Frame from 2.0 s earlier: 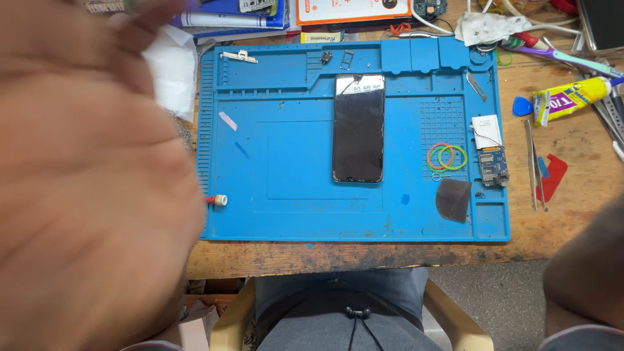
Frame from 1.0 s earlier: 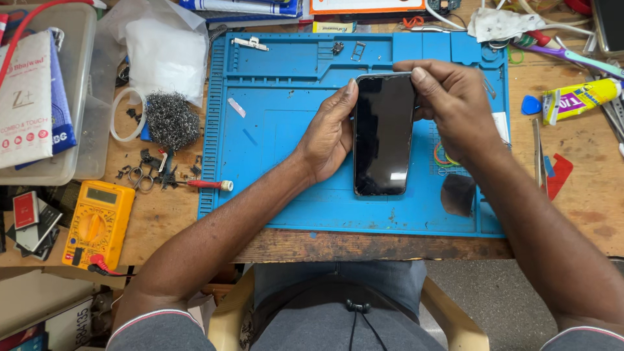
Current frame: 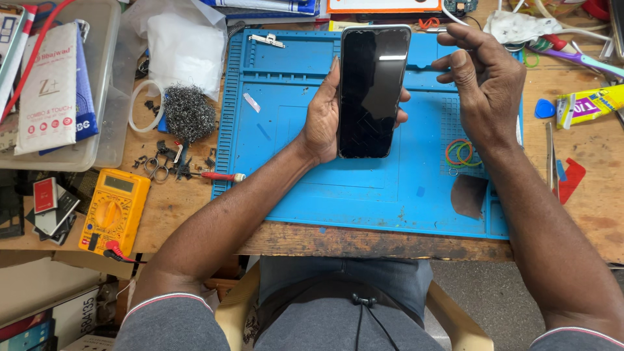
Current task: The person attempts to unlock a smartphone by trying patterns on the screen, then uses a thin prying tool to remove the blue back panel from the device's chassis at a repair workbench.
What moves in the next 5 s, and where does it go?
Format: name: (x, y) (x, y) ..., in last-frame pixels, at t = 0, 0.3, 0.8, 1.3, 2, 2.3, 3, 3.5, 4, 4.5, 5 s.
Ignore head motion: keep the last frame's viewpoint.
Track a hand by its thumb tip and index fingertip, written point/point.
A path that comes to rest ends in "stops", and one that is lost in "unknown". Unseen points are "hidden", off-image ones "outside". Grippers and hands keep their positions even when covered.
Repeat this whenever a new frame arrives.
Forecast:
blue smartphone with cracked screen: (371, 93) (372, 89) (374, 86) (374, 85) (372, 79) stops
left hand: (334, 65)/(395, 70) (334, 61)/(389, 60) (335, 56)/(389, 58) (334, 56)/(385, 51) (330, 55)/(381, 50) stops
right hand: (451, 53)/(450, 35) (451, 59)/(451, 34) (381, 138)/(375, 109) (401, 112)/(397, 83) (385, 135)/(373, 114) (374, 156)/(361, 125) (375, 151)/(366, 125) (392, 130)/(382, 106) (370, 154)/(357, 123) (377, 146)/(370, 122) (395, 120)/(388, 90)

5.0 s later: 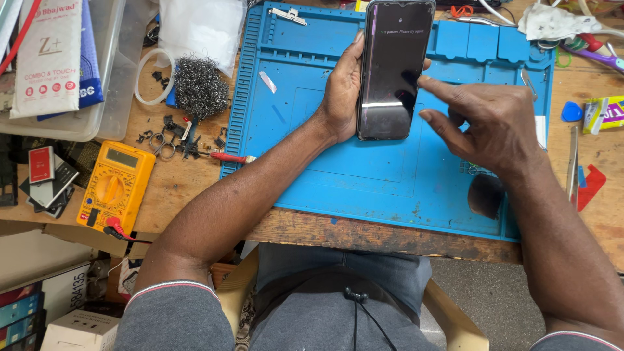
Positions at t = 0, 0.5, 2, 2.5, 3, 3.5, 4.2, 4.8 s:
right hand: (423, 114)/(421, 81) (386, 148)/(377, 109) (382, 148)/(381, 98) (399, 145)/(400, 121) (432, 114)/(427, 89) (405, 134)/(393, 110) (391, 150)/(380, 113) (395, 141)/(389, 109)

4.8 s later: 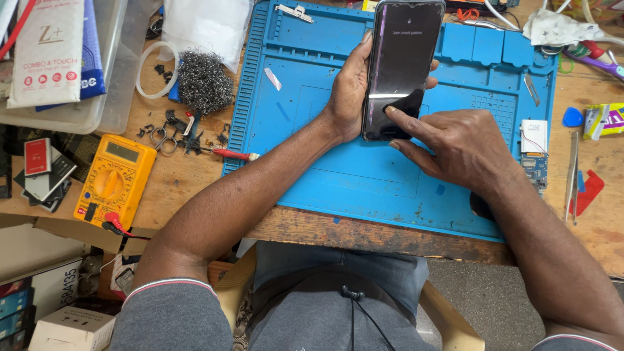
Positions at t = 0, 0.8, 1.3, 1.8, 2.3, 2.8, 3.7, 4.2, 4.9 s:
blue smartphone with cracked screen: (400, 71) (400, 71) (401, 70) (396, 65) (399, 69) (402, 72) (403, 72) (402, 75) (399, 134)
left hand: (368, 40)/(420, 37) (369, 38)/(424, 38) (368, 36)/(421, 36) (361, 34)/(418, 36) (365, 33)/(421, 32) (370, 37)/(422, 34) (371, 38)/(424, 34) (371, 39)/(400, 16) (400, 61)/(388, 79)
right hand: (399, 144)/(394, 112) (428, 117)/(425, 88) (432, 111)/(432, 84) (407, 152)/(397, 136) (431, 122)/(421, 96) (439, 105)/(435, 77) (445, 101)/(439, 83) (495, 62)/(498, 48) (495, 64)/(500, 45)

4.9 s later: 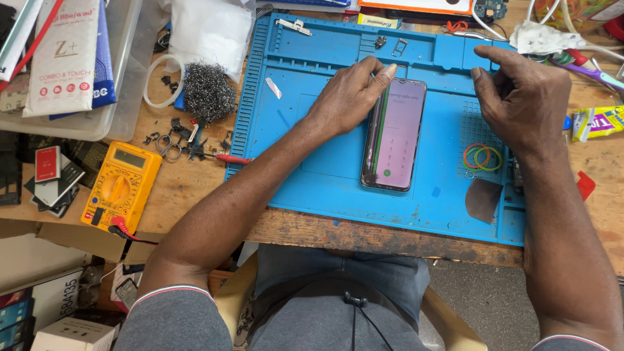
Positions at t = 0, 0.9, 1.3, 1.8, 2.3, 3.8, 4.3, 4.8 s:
blue smartphone with cracked screen: (394, 135) (394, 135) (394, 135) (406, 130) (381, 81) (383, 77) (383, 87) (389, 101)
left hand: (392, 70)/(382, 88) (381, 61)/(379, 71) (383, 73)/(385, 66) (382, 60)/(400, 62) (342, 46)/(364, 54) (379, 72)/(353, 42) (376, 62)/(405, 50) (387, 69)/(393, 62)
right hand: (479, 71)/(482, 54) (443, 104)/(440, 89) (442, 104)/(437, 84) (451, 89)/(450, 73) (420, 118)/(420, 86) (400, 130)/(400, 95) (488, 77)/(492, 62) (478, 224)/(484, 200)

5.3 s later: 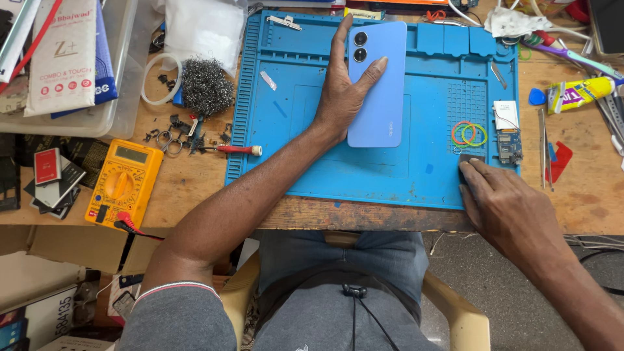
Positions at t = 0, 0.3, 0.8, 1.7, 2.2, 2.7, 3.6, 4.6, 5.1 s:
blue smartphone with cracked screen: (376, 86) (373, 88) (370, 85) (373, 92) (374, 92) (374, 95) (379, 89) (389, 88) (390, 92)
thin dark prying sheet: (471, 170) (479, 164) (463, 155) (429, 123) (427, 122) (425, 121) (428, 115) (458, 77) (443, 82)
left hand: (380, 66)/(352, 23) (378, 63)/(357, 27) (374, 60)/(354, 30) (374, 65)/(347, 42) (374, 66)/(347, 42) (377, 69)/(349, 45) (363, 57)/(357, 41) (389, 74)/(383, 56) (392, 80)/(381, 65)
right hand: (465, 193)/(467, 163) (487, 179)/(477, 159) (458, 156)/(468, 146) (415, 133)/(421, 121) (414, 132)/(420, 119) (411, 132)/(417, 120) (414, 128)/(424, 114) (439, 90)/(439, 90) (424, 97)/(422, 98)

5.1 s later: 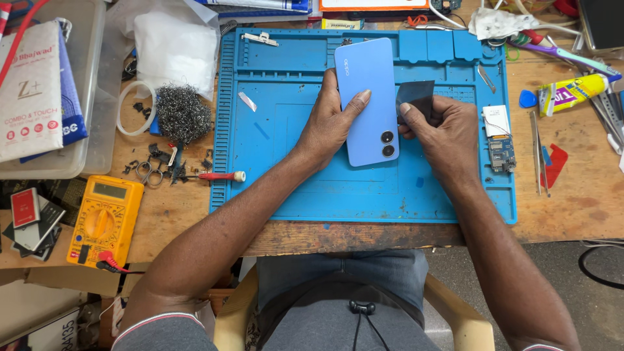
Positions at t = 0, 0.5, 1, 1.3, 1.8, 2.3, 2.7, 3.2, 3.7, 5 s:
blue smartphone with cracked screen: (369, 102) (367, 104) (366, 106) (367, 105) (367, 99) (369, 100) (369, 102) (372, 103) (375, 104) (372, 117)
left hand: (367, 92)/(357, 74) (366, 93)/(353, 75) (367, 96)/(348, 75) (368, 96)/(349, 74) (365, 92)/(357, 70) (368, 94)/(357, 70) (371, 94)/(357, 72) (375, 97)/(355, 73) (375, 99)/(361, 73) (357, 83)/(371, 79)
right hand: (402, 108)/(401, 108) (401, 109)/(400, 110) (398, 109)/(400, 121) (398, 106)/(398, 116) (402, 105)/(401, 108) (402, 103)/(402, 108) (402, 104)/(401, 110) (396, 102)/(399, 109) (407, 97)/(405, 106) (406, 112)/(399, 102)

